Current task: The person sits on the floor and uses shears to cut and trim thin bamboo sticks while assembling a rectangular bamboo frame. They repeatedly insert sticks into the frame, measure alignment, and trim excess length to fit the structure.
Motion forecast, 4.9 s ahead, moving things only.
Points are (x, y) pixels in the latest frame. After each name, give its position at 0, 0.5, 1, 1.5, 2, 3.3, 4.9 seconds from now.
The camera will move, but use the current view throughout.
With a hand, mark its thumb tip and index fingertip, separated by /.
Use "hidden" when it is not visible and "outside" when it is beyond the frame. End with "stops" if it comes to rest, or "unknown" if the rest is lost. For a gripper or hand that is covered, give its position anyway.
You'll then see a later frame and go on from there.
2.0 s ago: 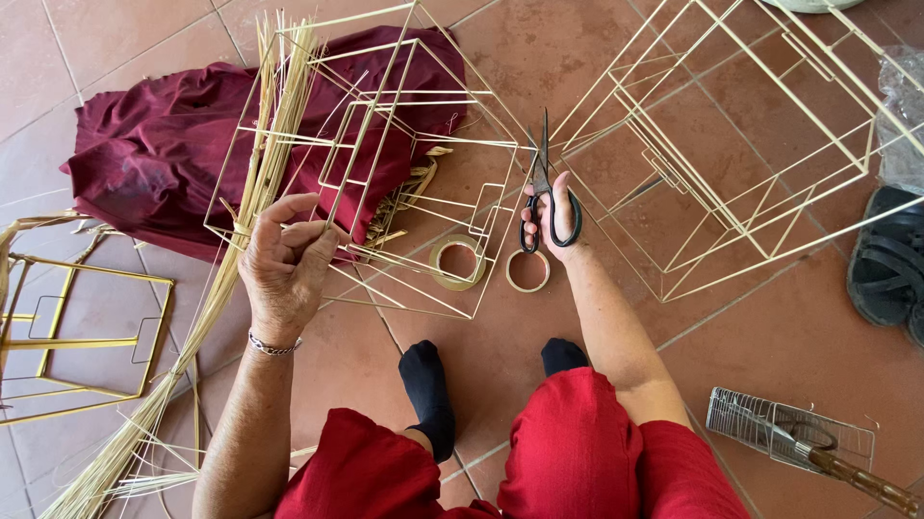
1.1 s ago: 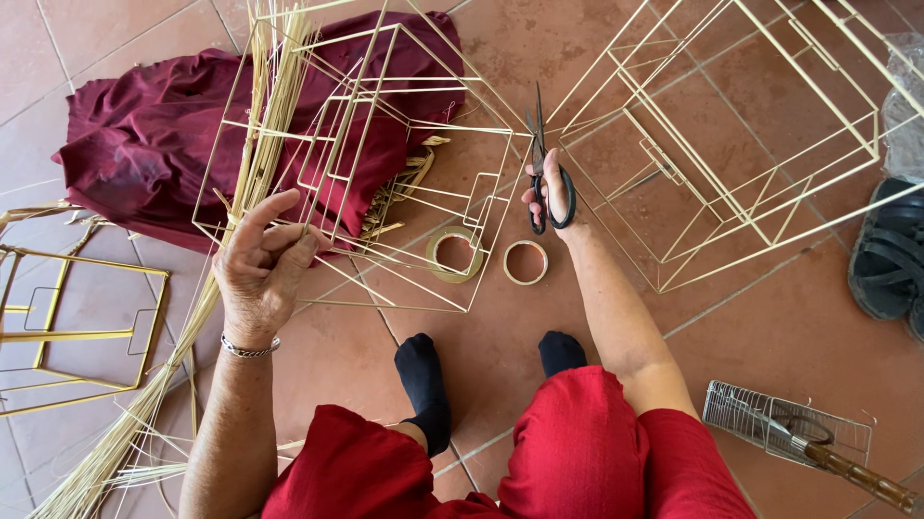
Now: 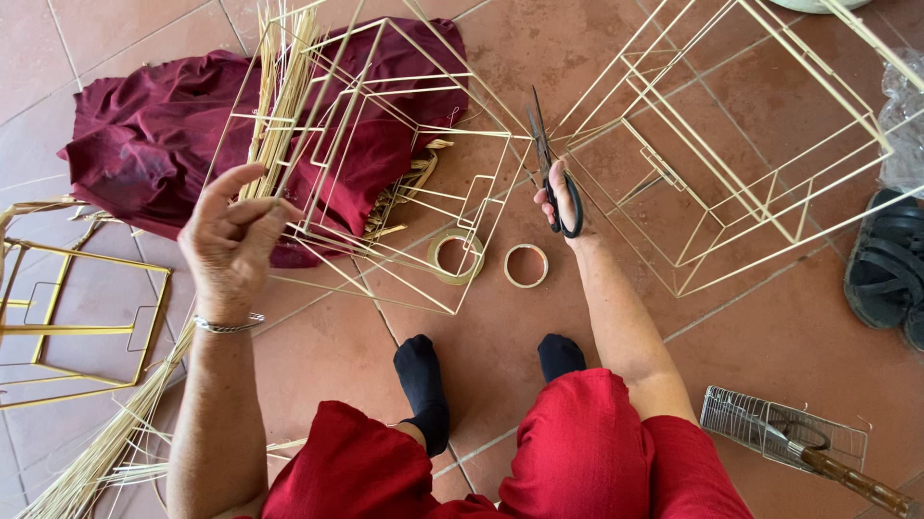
black-handled shears: (552, 173) (576, 189) (716, 122) (616, 165) (647, 221) (656, 165) (749, 151)
large rectangular bamboo frame: (368, 156) (362, 155) (365, 150) (367, 168) (464, 141) (457, 155) (529, 152)
small rectangular bamboo frame: (401, 180) (390, 181) (391, 179) (391, 189) (477, 170) (470, 180) (516, 155)
large rectangular bamboo frame: (736, 137) (752, 133) (794, 95) (751, 94) stops
left hand: (279, 207)/(257, 166) (235, 185)/(232, 168) (245, 178)/(253, 183) (262, 161)/(268, 173) (293, 165)/(318, 185) (281, 195)/(303, 211) (335, 195)/(367, 178)
right hand: (561, 164)/(543, 173) (602, 184)/(577, 158) (769, 112)/(703, 115) (612, 164)/(595, 166) (651, 210)/(627, 216) (647, 168)/(644, 162) (704, 138)/(747, 119)

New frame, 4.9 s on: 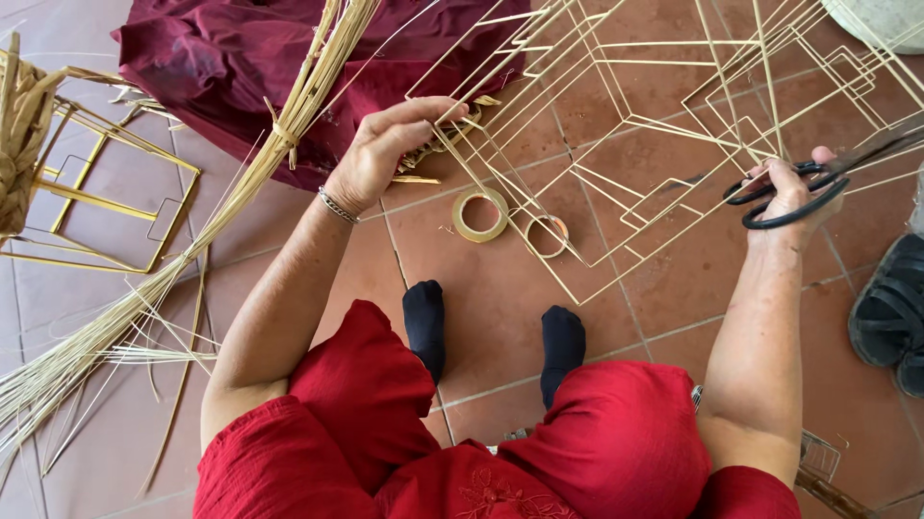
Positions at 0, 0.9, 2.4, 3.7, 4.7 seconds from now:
black-handled shears: (816, 180) (692, 261) (722, 275) (768, 322) (686, 276)
large rectangular bamboo frame: (606, 130) hidden (646, 139) (595, 168) (595, 154)
small rectangular bamboo frame: (592, 130) hidden (630, 141) (589, 179) (586, 157)
right hand: (774, 158)/(821, 148) (676, 258)/(678, 262) (718, 268)/(715, 253) (753, 329)/(750, 305) (662, 286)/(698, 269)

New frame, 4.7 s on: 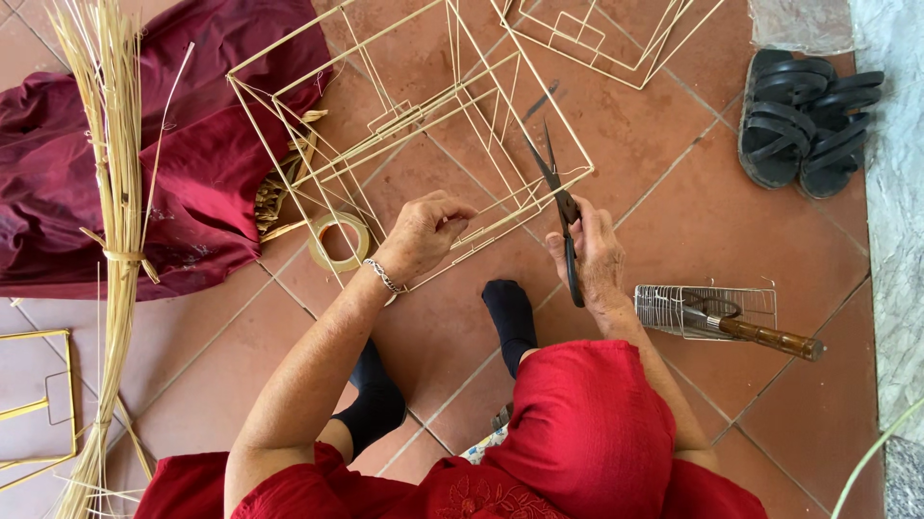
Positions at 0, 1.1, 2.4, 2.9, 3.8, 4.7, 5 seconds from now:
black-handled shears: (563, 209) (561, 205) (565, 243) (622, 265) (609, 235) (590, 238) (584, 233)
large rectangular bamboo frame: (411, 137) (411, 140) (407, 133) (403, 130) (410, 118) stops
left hand: (468, 223)/(473, 212) (468, 226)/(473, 218) (449, 217)/(455, 212) (567, 171)/(567, 168) (611, 169)/(596, 154) (613, 171)/(613, 149) (613, 167)/(616, 158)
right hand: (546, 231)/(572, 196) (545, 223)/(565, 196) (549, 255)/(558, 232) (608, 283)/(612, 257) (587, 233)/(616, 204) (579, 217)/(578, 204) (573, 208)/(574, 200)

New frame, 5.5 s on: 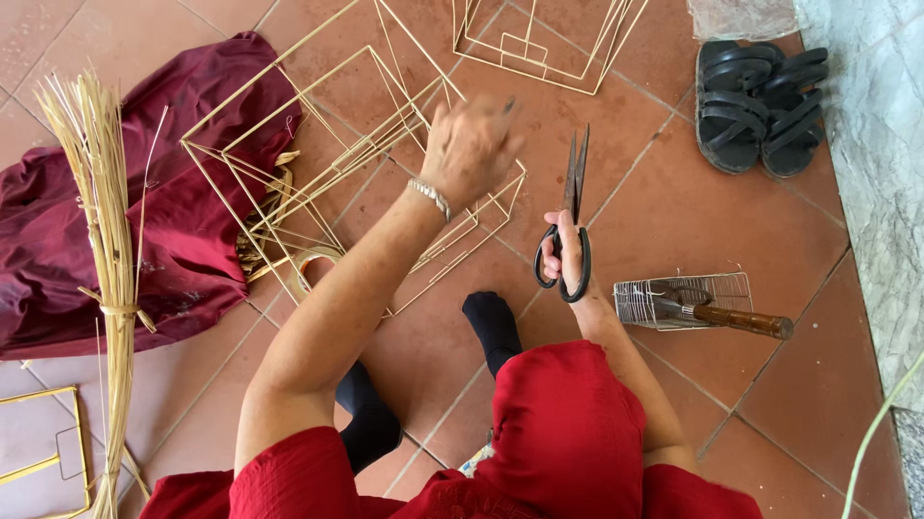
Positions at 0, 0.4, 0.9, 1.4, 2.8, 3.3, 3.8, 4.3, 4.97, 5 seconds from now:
black-handled shears: (569, 223) (558, 232) (565, 233) (583, 264) (597, 272) (552, 246) (524, 137) (456, 300) (374, 287) (371, 286)
large rectangular bamboo frame: (351, 151) (351, 153) (348, 154) (353, 164) (355, 164) (341, 191) (401, 142) (404, 128) (431, 154) (429, 154)
small rectangular bamboo frame: (351, 173) (351, 171) (348, 170) (353, 177) (353, 180) (335, 209) (382, 161) (401, 146) (425, 174) (424, 174)
left hand: (520, 138)/(505, 133) (531, 172)/(517, 172) (514, 182)/(505, 176) (518, 237)/(510, 204) (515, 213)/(512, 196) (256, 270)/(241, 259) (399, 260)/(397, 255) (251, 184)/(226, 150) (295, 237)/(303, 227) (296, 239)/(302, 228)
right hand: (568, 213)/(547, 218) (554, 226)/(540, 228) (555, 238)/(548, 227) (580, 272)/(569, 255) (595, 280)/(583, 256) (548, 257)/(534, 236) (520, 132)/(526, 147) (448, 302)/(439, 301) (379, 266)/(357, 296) (376, 266)/(355, 295)

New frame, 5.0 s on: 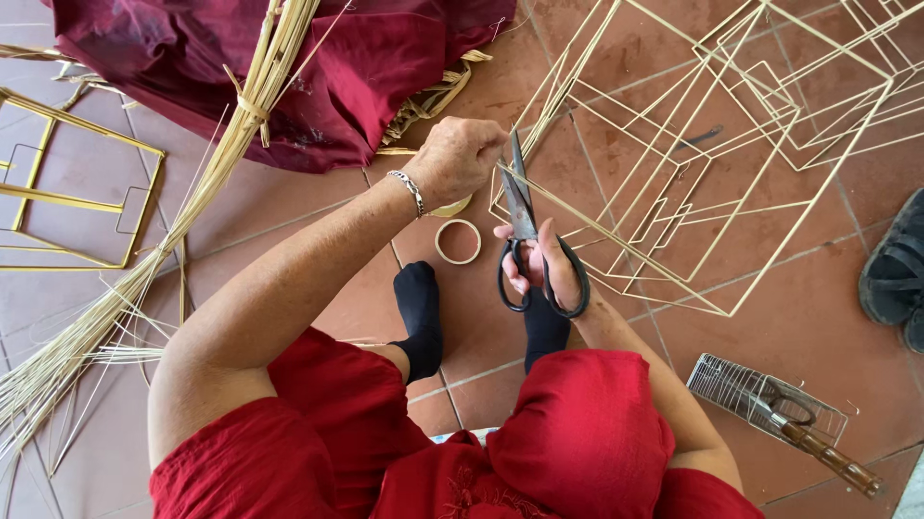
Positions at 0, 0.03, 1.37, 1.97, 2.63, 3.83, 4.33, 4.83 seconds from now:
black-handled shears: (528, 234) (527, 231) (532, 248) (534, 279) (519, 239) (511, 211) (554, 270) (827, 337)
large rectangular bamboo frame: (693, 151) (693, 150) (686, 154) (680, 149) (659, 144) (658, 138) (666, 148) (691, 170)
small rectangular bamboo frame: (671, 166) (671, 165) (671, 164) (668, 156) (653, 151) (653, 150) (659, 156) (667, 174)
left hand: (497, 144)/(507, 139) (497, 146)/(506, 140) (502, 165)/(500, 159) (470, 155)/(464, 153) (463, 204)/(465, 210) (455, 218)/(458, 220) (443, 175)/(439, 159) (531, 161)/(536, 163)
right hand: (557, 220)/(498, 231) (556, 218)/(496, 229) (555, 248)/(506, 250) (546, 287)/(516, 270) (538, 237)/(502, 233) (514, 214)/(492, 226) (586, 280)/(526, 250) (797, 332)/(808, 307)

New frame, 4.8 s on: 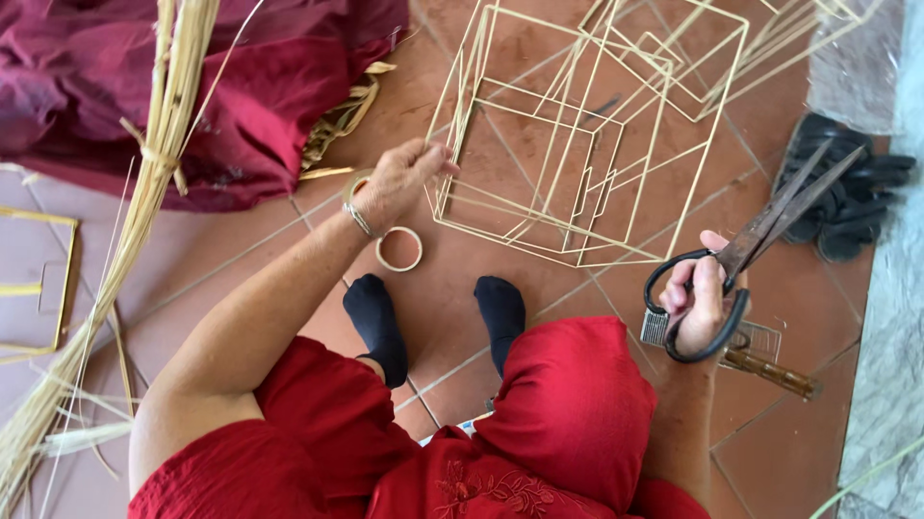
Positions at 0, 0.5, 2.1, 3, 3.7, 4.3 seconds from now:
black-handled shears: (733, 259) (730, 286) (573, 75) (613, 159) (871, 101) (759, 132)
large rectangular bamboo frame: (577, 130) (615, 131) hidden outside outside outside
small rectangular bamboo frame: (556, 137) (589, 139) (500, 11) outside stops
large rectangular bamboo frame: (715, 43) (715, 43) (715, 43) (715, 43) (715, 43) (742, 44)
left hand: (442, 151)/(449, 152) (469, 106)/(465, 142) unknown
right hand: (707, 261)/(713, 235) (707, 278)/(724, 265) (543, 87)/(561, 70) (586, 166)/(607, 151) (839, 83)/(881, 91) (718, 116)/(752, 110)

